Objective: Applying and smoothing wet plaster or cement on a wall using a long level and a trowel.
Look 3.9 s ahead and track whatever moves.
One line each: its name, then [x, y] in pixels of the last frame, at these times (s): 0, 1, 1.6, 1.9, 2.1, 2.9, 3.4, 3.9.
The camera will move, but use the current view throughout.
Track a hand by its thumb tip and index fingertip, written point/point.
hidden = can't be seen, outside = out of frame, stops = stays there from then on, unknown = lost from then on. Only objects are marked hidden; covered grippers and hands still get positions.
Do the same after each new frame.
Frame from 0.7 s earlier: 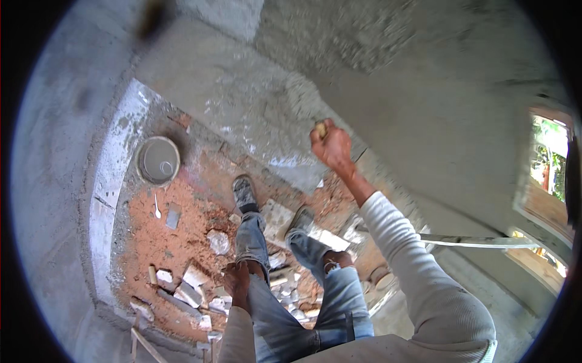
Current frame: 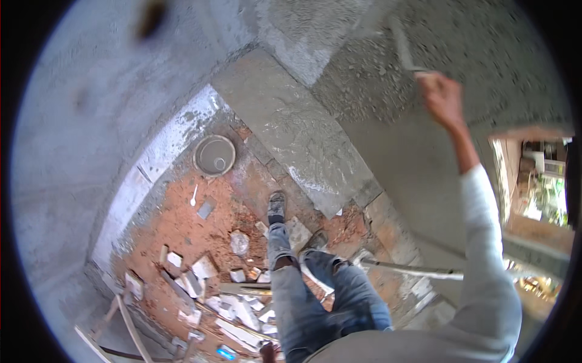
steel trowel with wooden handle: [406, 53] [326, 136] [351, 114] [433, 15] [347, 121] [323, 126] [322, 209] [390, 144]
left hand: [279, 341]/[277, 342] [246, 313]/[244, 314] [276, 321]/[276, 320] [269, 315]/[270, 313] [252, 306]/[253, 305] [243, 319]/[243, 320] [264, 332]/[267, 330] [264, 320]/[267, 320]
right hand: [425, 90]/[418, 90] [336, 147]/[342, 144] [395, 113]/[388, 118] [449, 42]/[450, 54] [364, 141]/[367, 145] [328, 143]/[334, 142] [380, 205]/[374, 204] [405, 167]/[408, 168]

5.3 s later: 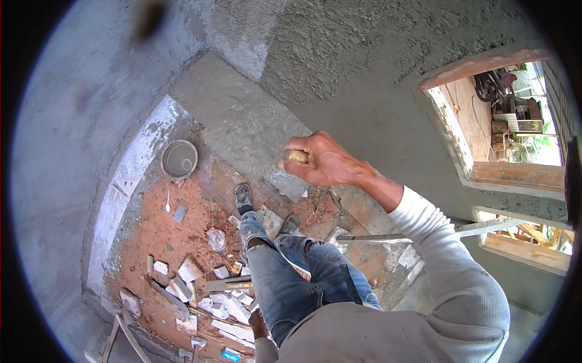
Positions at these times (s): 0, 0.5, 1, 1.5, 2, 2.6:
steel trowel with wooden handle: [264, 152] [479, 71] [325, 221] [320, 170] [288, 121] [246, 143]
left hand: [258, 308]/[263, 307] [271, 316]/[271, 317] [232, 304]/[233, 298] [219, 308]/[220, 310] [225, 296]/[227, 298] [228, 289]/[232, 288]
right hand: [296, 159]/[303, 154] [483, 97]/[476, 97] [333, 233]/[333, 238] [317, 177]/[321, 180] [291, 135]/[294, 137] [299, 154]/[305, 146]

